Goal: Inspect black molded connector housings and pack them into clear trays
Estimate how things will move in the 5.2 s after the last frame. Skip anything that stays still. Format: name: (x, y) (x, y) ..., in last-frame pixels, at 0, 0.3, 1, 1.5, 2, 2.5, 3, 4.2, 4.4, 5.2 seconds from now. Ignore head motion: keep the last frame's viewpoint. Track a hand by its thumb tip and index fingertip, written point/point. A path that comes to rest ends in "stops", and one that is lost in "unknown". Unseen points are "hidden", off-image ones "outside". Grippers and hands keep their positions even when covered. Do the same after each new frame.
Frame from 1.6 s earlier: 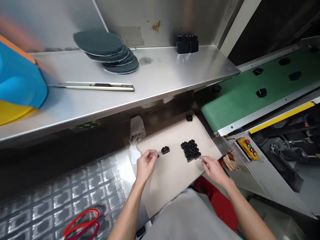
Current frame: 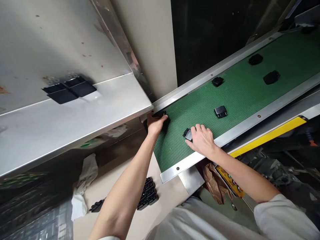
black connector housing: (189, 134) (209, 134) (213, 156) (221, 146) (231, 140) (248, 134) (239, 153) (216, 116) (212, 110) (212, 98)
black connector housing: (161, 115) (172, 155) (189, 177) (190, 157) (198, 166) (215, 164) (210, 162) (193, 143) (192, 142) (202, 134)
left hand: (166, 117)/(157, 114) (164, 156)/(177, 149) (180, 189)/(197, 167) (185, 166)/(197, 151) (177, 169)/(206, 152) (192, 159)/(219, 146) (214, 169)/(220, 144) (203, 128)/(199, 123) (212, 114)/(198, 125) (222, 121)/(203, 114)
right hand: (187, 139)/(194, 132) (206, 132)/(195, 146) (218, 145)/(208, 167) (231, 141)/(213, 150) (242, 132)/(224, 153) (254, 126)/(231, 148) (257, 167)/(242, 157) (218, 126)/(218, 117) (211, 118)/(218, 108) (209, 100)/(209, 96)

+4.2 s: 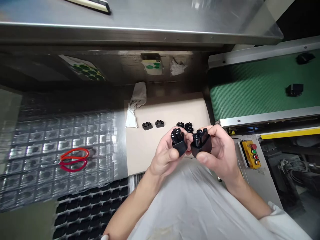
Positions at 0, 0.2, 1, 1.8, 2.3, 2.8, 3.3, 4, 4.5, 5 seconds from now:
black connector housing: (201, 142) (203, 134) (211, 122) (221, 125) (255, 142) (247, 144) (265, 211) (230, 212) (292, 202) (241, 219)
black connector housing: (178, 141) (179, 138) (192, 133) (201, 131) (224, 161) (219, 163) (207, 151) (202, 152) (203, 151) (207, 157)
left hand: (180, 152)/(186, 137) (195, 143)/(183, 139) (204, 148)/(194, 130) (213, 134)/(196, 131) (232, 177)/(221, 158) (230, 174)/(221, 163) (216, 156)/(203, 147) (204, 158)/(201, 145) (210, 155)/(201, 144) (207, 161)/(208, 149)
right hand: (195, 155)/(204, 143) (194, 143)/(210, 133) (205, 124)/(211, 116) (211, 130)/(220, 117) (245, 147)/(252, 132) (238, 148)/(245, 134) (277, 208)/(269, 204) (227, 202)/(229, 203) (258, 215)/(282, 188) outside/(234, 216)

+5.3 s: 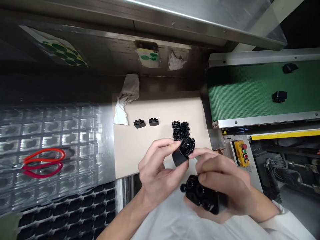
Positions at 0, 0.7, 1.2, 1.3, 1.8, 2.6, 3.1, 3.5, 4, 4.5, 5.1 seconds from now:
black connector housing: (202, 195) (224, 182) (217, 156) (216, 155) (213, 159) (199, 230) (189, 233) outside outside (206, 217) (202, 237)
black connector housing: (183, 151) (178, 147) (179, 155) (177, 153) (175, 161) (168, 172) (163, 183) (170, 190) (152, 213) (158, 230) outside
left hand: (184, 156)/(184, 145) (185, 152)/(176, 146) (185, 160)/(177, 153) (184, 158)/(176, 153) (180, 166)/(178, 161) (174, 175)/(170, 171) (168, 184)/(167, 177) (173, 190)/(173, 182) (152, 210)/(160, 197) (165, 215)/(153, 229) outside
right hand: (190, 208)/(193, 196) (208, 212)/(220, 168) (213, 170)/(212, 147) (211, 167)/(212, 147) (207, 169)/(210, 151) (189, 234)/(190, 231) (184, 235)/(183, 238) unknown

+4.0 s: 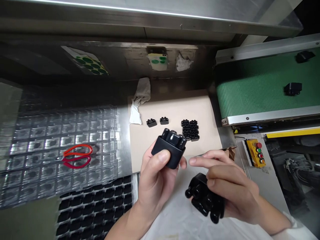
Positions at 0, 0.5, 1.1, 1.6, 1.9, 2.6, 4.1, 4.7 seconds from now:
black connector housing: (206, 197) (219, 166) (218, 184) (213, 190) (215, 192) (210, 171) (192, 164) (192, 164)
black connector housing: (169, 149) (176, 167) (157, 191) (153, 214) (167, 203) (168, 167) (189, 172) (189, 172)
white glove: (135, 114) (135, 114) (135, 114) (135, 114) (135, 114) (135, 114) (145, 132) (171, 176)
left hand: (169, 148)/(174, 145) (181, 164)/(171, 163) (164, 197)/(159, 180) (152, 231)/(159, 203) (175, 198)/(162, 202) (170, 170)/(163, 161) (131, 154)/(133, 153) (178, 218)/(178, 221)
right hand: (199, 196)/(202, 195) (209, 183)/(219, 158) (205, 201)/(218, 177) (201, 203)/(211, 184) (202, 204)/(214, 188) (203, 175)/(211, 164) (196, 211)/(195, 207) (185, 211)/(185, 210)

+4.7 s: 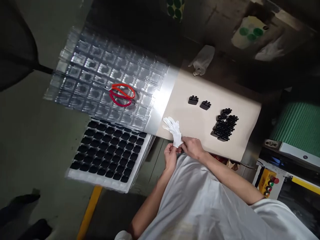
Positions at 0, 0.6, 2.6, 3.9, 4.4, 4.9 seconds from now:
white glove: (174, 131) (177, 121) (190, 79) hidden hidden hidden
white glove: (203, 60) (203, 60) (203, 60) (218, 24) (243, 39) (263, 52)
left hand: (177, 144)/(176, 147) (179, 128)/(178, 130) (191, 62)/(189, 57) (213, 47)/(205, 42) (211, 66)/(221, 71) unknown
right hand: (183, 143)/(182, 144) (186, 130)/(186, 130) (197, 100)/(201, 98) (226, 103)/(228, 108) (264, 62)/(247, 70) (266, 57)/(264, 72)

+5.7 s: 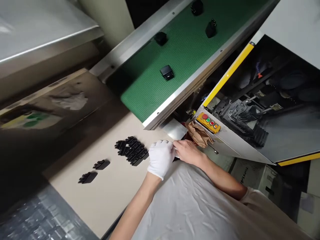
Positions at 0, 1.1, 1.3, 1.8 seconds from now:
white glove: (173, 148) (175, 156) (178, 156) (190, 164)
left hand: (171, 147)/(171, 150) (173, 161)/(174, 163) (176, 163)/(177, 165) (193, 162)/(193, 163)
right hand: (180, 149)/(175, 147) (176, 169)/(172, 175) (176, 161)/(179, 170) (189, 167)/(192, 173)

